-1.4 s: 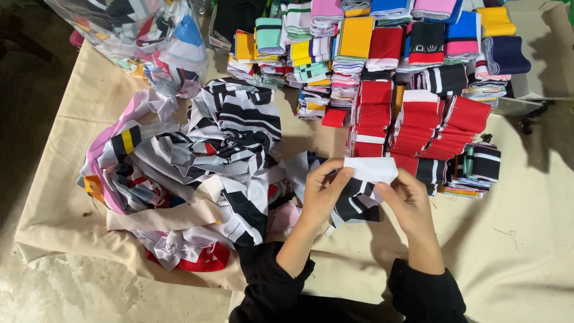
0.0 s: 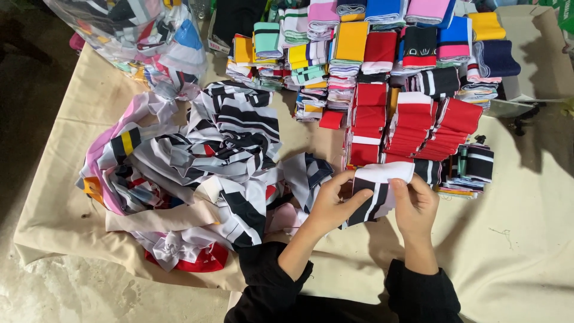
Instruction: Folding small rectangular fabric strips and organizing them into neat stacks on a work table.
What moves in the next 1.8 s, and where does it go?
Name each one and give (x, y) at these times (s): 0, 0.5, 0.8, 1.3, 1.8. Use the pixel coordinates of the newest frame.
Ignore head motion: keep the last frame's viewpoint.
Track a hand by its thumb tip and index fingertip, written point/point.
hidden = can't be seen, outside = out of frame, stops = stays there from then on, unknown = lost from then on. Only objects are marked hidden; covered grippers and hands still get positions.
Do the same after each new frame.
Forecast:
black and white striped fabric strip: (377, 186) (374, 183) (372, 202) (367, 199) (374, 192)
left hand: (370, 192)/(367, 176) (361, 183)/(364, 180) (360, 186)/(365, 179) (371, 199)/(367, 183) (346, 164)/(363, 158)
right hand: (396, 178)/(390, 176) (381, 186)/(376, 183) (382, 190)/(376, 199) (379, 189)/(372, 183) (392, 180)/(381, 182)

